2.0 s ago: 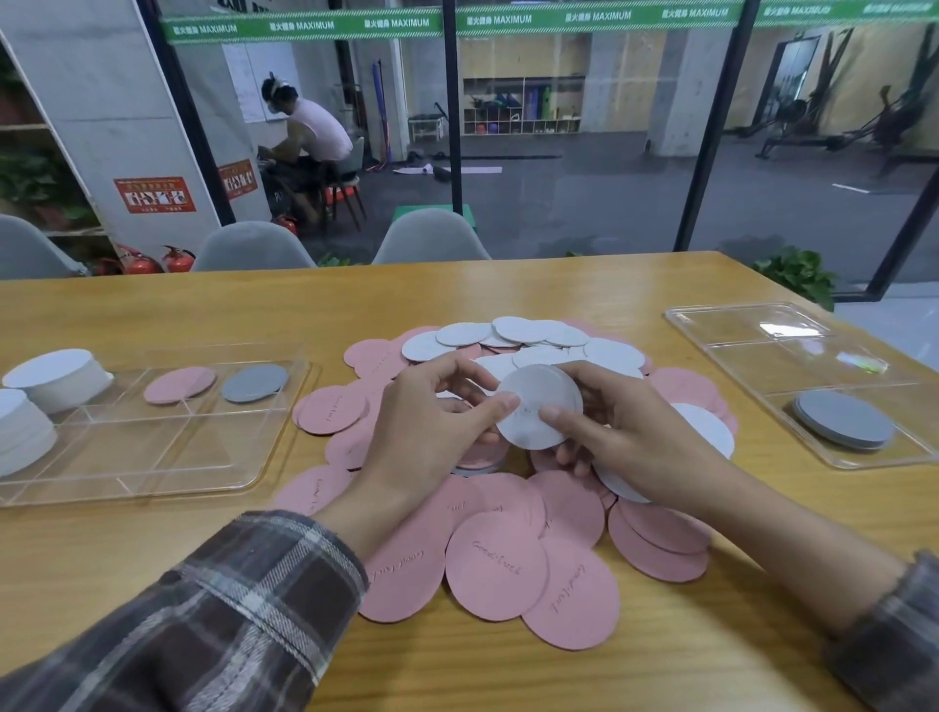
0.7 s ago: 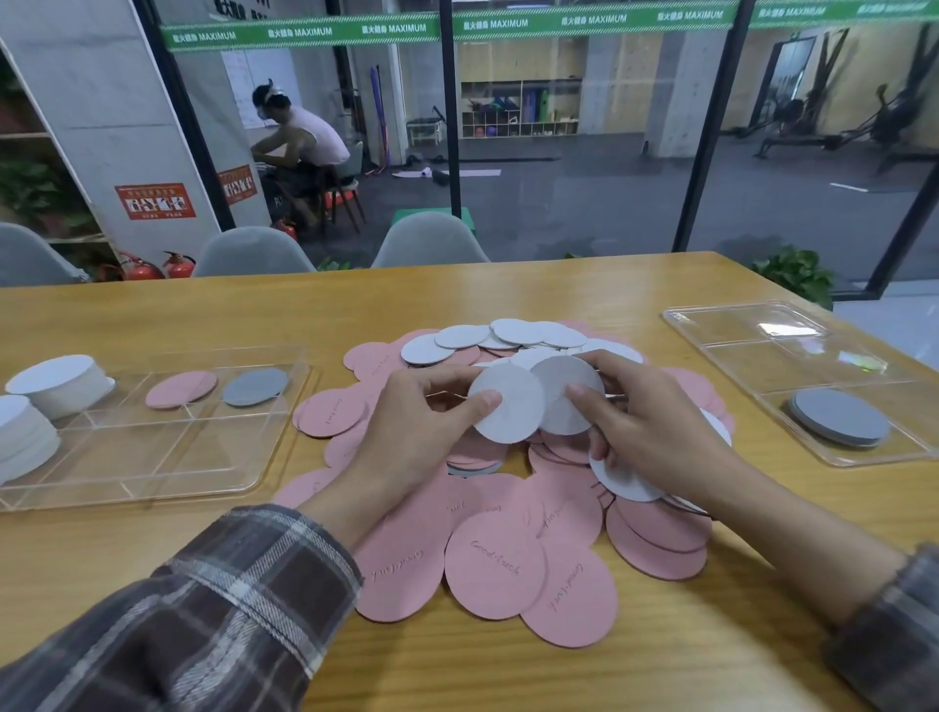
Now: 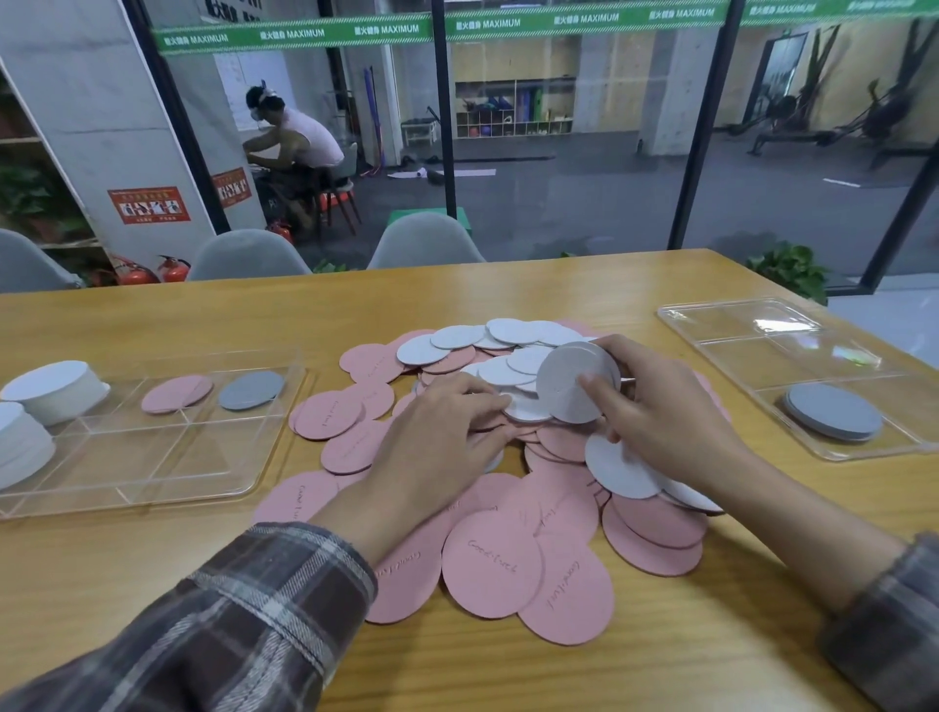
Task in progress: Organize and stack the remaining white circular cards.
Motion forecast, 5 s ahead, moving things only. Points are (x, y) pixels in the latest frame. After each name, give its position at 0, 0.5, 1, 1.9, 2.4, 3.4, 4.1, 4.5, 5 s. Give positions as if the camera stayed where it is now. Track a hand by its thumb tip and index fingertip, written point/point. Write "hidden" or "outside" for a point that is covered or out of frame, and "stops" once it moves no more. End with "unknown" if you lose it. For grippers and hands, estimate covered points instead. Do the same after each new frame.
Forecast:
stack of white round cards: (577, 383) (586, 380) (581, 385) (553, 403) (580, 383) (555, 398) (570, 391) (572, 390) (546, 408)
white round card: (524, 405) (524, 416) (518, 417) (547, 408) hidden hidden hidden hidden hidden
white round card: hidden hidden hidden hidden hidden (477, 390) (490, 419) (500, 421) (524, 416)
left hand: (512, 424)/(511, 397) (521, 429)/(495, 441) (518, 442)/(500, 391) (517, 398)/(504, 393) (521, 434)/(509, 400) (503, 398)/(492, 380) (501, 429)/(482, 413) (485, 414)/(490, 385) (512, 402)/(511, 376)
right hand: (589, 370)/(582, 366) (597, 370)/(588, 363) (593, 374)/(587, 370) (557, 396)/(548, 393) (587, 372)/(580, 370) (563, 390)/(560, 389) (578, 378)/(576, 382) (580, 380)/(580, 387) (548, 405)/(528, 386)

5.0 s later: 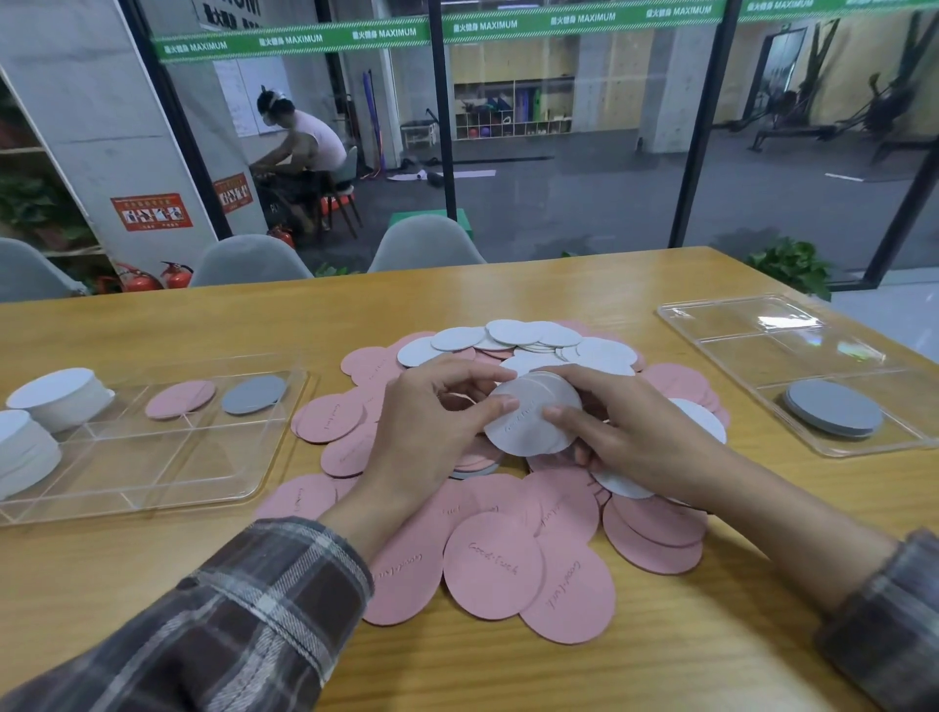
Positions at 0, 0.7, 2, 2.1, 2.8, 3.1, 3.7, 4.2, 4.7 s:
stack of white round cards: (546, 408) (576, 387) (551, 400) (549, 406) (597, 375) (596, 377) (584, 383) (563, 397) (576, 394)
white round card: hidden (511, 396) (539, 409) (546, 410) hidden hidden hidden hidden hidden
white round card: (521, 372) (521, 372) hidden hidden (519, 391) (519, 404) (526, 428) (543, 416) hidden
left hand: (511, 403)/(510, 377) (511, 419)/(501, 411) (520, 409)/(503, 391) (526, 410)/(508, 392) (523, 415)/(500, 421) (527, 431)/(510, 407) (515, 425)/(517, 385) (531, 407)/(524, 382) (534, 403)/(533, 378)
right hand: (547, 406)/(528, 387) (583, 379)/(580, 377) (550, 403)/(543, 387) (551, 402)/(541, 388) (602, 364)/(596, 354) (603, 364)/(596, 354) (592, 375)/(582, 364) (562, 397)/(551, 376) (577, 387)/(567, 366)

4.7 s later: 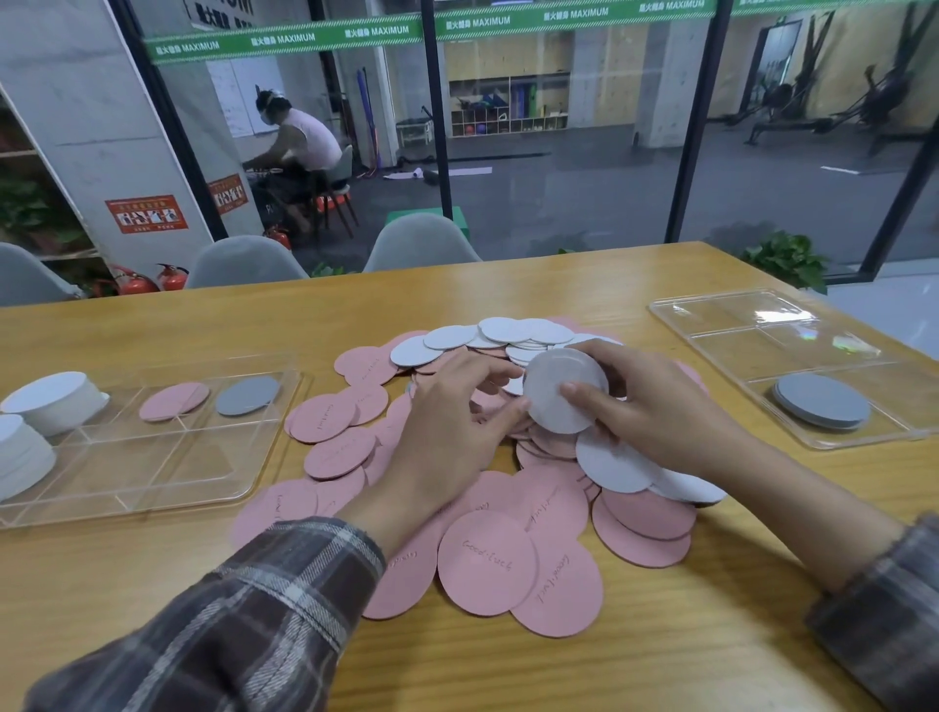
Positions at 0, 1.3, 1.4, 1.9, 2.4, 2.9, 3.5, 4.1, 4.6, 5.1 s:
stack of white round cards: (565, 391) (598, 400) (596, 406) (618, 383) (619, 379) (615, 379) (602, 386) (619, 372) (621, 374) (603, 381)
white round card: (516, 386) (588, 412) (593, 412) hidden hidden hidden hidden hidden hidden hidden
white round card: hidden hidden hidden (536, 384) (526, 400) (531, 408) (573, 395) hidden hidden hidden
white round card: hidden hidden hidden hidden hidden hidden hidden (554, 388) (542, 412) (574, 400)
left hand: (523, 400)/(523, 376) (568, 409)/(560, 379) (571, 411)/(562, 382) (544, 409)/(530, 379) (533, 414)/(523, 397) (510, 389)/(531, 370) (549, 396)/(540, 383) (567, 423)/(559, 382) (547, 425)/(536, 387) (538, 392)/(531, 388)
right hand: (566, 383)/(556, 363) (603, 401)/(587, 375) (596, 407)/(584, 374) (620, 379)/(613, 347) (621, 372)/(614, 352) (624, 374)/(609, 351) (604, 385)/(588, 364) (626, 371)/(619, 348) (626, 372)/(621, 347) (604, 389)/(598, 364)

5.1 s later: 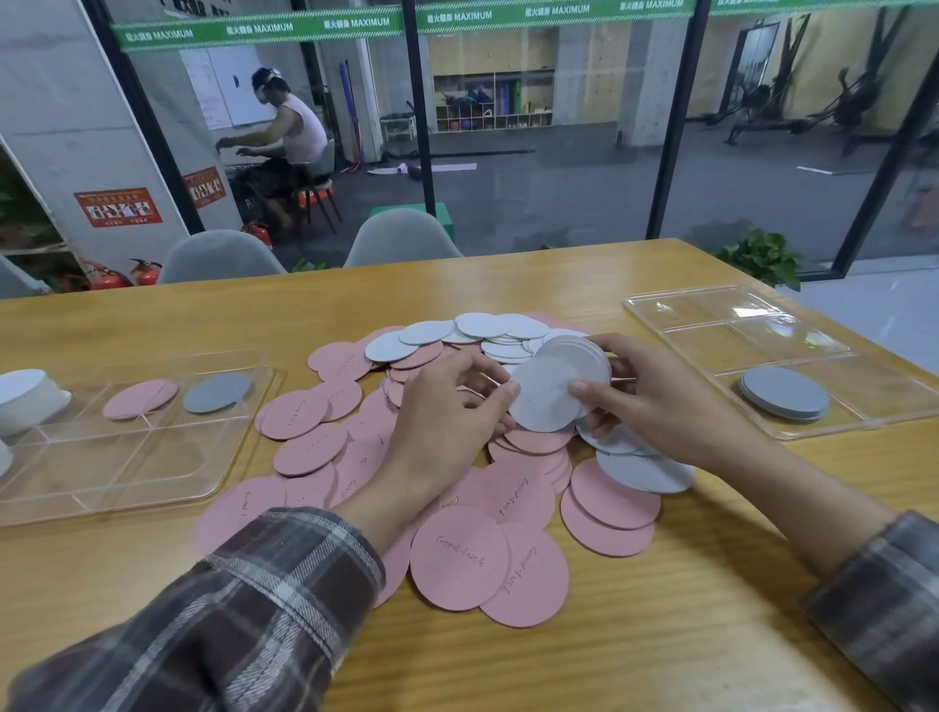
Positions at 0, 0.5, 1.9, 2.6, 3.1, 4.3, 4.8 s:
stack of white round cards: (572, 374) (568, 373) (559, 381) (591, 365) (621, 349) (582, 370) (577, 378)
white round card: hidden (508, 381) (542, 391) hidden hidden hidden hidden
white round card: hidden hidden hidden hidden (563, 365) (549, 394) (571, 389)
left hand: (509, 386)/(502, 382) (518, 390)/(510, 374) (525, 389)/(513, 378) (531, 414)/(525, 386) (566, 408)/(560, 354) (530, 392)/(531, 364) (549, 383)/(544, 355)
right hand: (573, 383)/(568, 357) (572, 380)/(571, 346) (560, 390)/(552, 359) (594, 362)/(598, 339) (623, 344)/(628, 323) (586, 373)/(575, 339) (580, 380)/(573, 344)

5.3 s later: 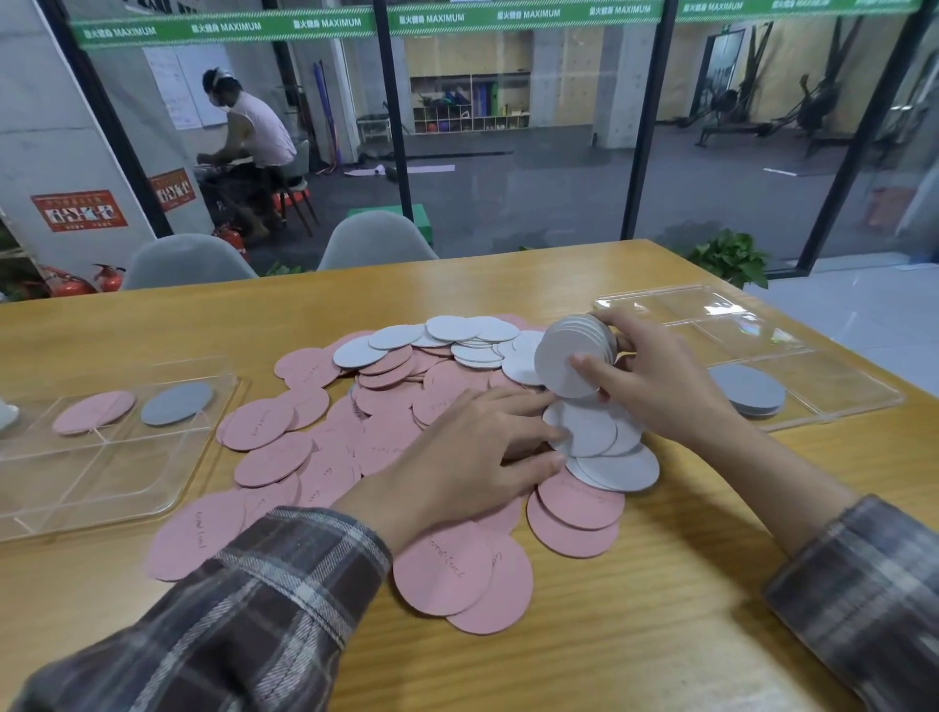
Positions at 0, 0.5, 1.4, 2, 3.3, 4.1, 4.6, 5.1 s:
stack of white round cards: (574, 355) (579, 354) (572, 356) (551, 373) (570, 356) (576, 350) (562, 368) (545, 385)
white round card: (580, 427) (583, 437) (588, 487) (519, 401) hidden hidden hidden hidden
white round card: (613, 430) (613, 430) (613, 430) (613, 430) (613, 430) (584, 454) (533, 393) (542, 392)
left hand: (564, 453)/(566, 435) (578, 456)/(556, 453) (596, 495)/(587, 442) (515, 394)/(509, 381) (532, 401)/(538, 379) (581, 470)/(565, 446) (518, 395)/(507, 374) (525, 390)/(516, 366)
right hand: (575, 354)/(580, 322) (580, 353)/(586, 320) (573, 356)/(579, 325) (554, 380)/(542, 333) (576, 356)/(566, 324) (581, 346)/(581, 301) (567, 366)/(547, 326) (550, 386)/(532, 332)

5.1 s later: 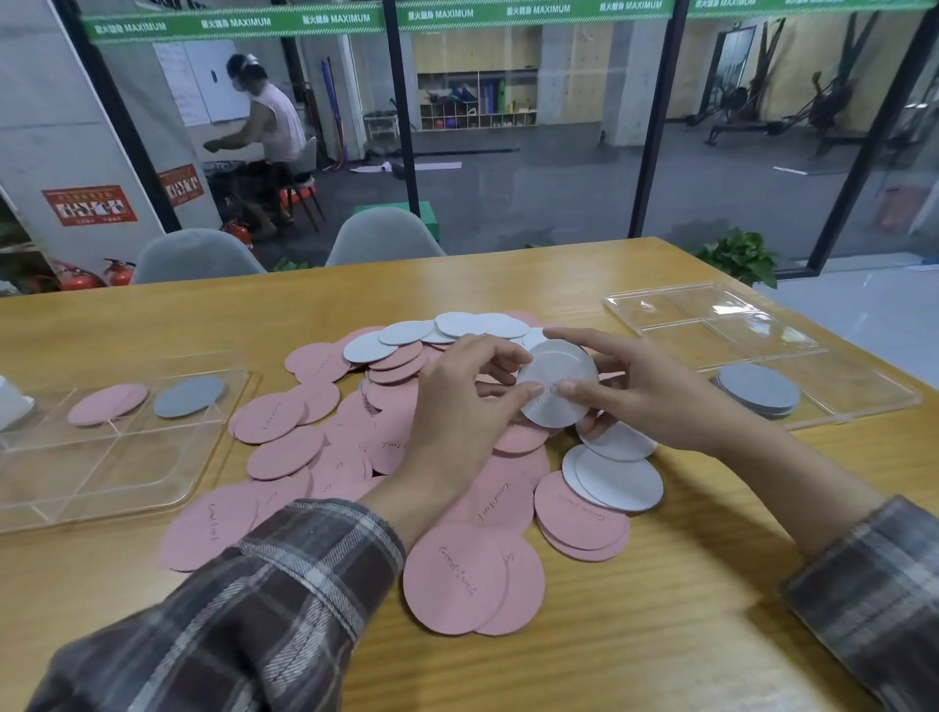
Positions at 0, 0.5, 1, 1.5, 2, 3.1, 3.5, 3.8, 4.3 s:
stack of white round cards: (558, 382) (575, 366) (576, 365) (573, 363) (557, 372) (566, 371) (572, 363) (571, 364) (554, 375)
white round card: (619, 479) (615, 480) (586, 458) (529, 379) (532, 388) hidden hidden hidden hidden
white round card: (596, 476) (596, 476) (596, 476) (596, 476) (596, 476) (598, 478) (580, 461) (548, 401) (532, 393)
left hand: (537, 387)/(528, 363) (609, 482)/(585, 445) (564, 459)/(565, 427) (514, 384)/(501, 367) (530, 389)/(512, 356) (600, 482)/(580, 442) (562, 449)/(561, 426) (527, 390)/(521, 380) (517, 376)/(512, 336)
right hand: (562, 383)/(544, 329) (578, 366)/(568, 322) (580, 363)/(569, 317) (573, 363)/(563, 316) (557, 385)/(548, 325) (570, 377)/(550, 322) (574, 366)/(561, 314) (576, 365)/(558, 317) (559, 386)/(547, 318)

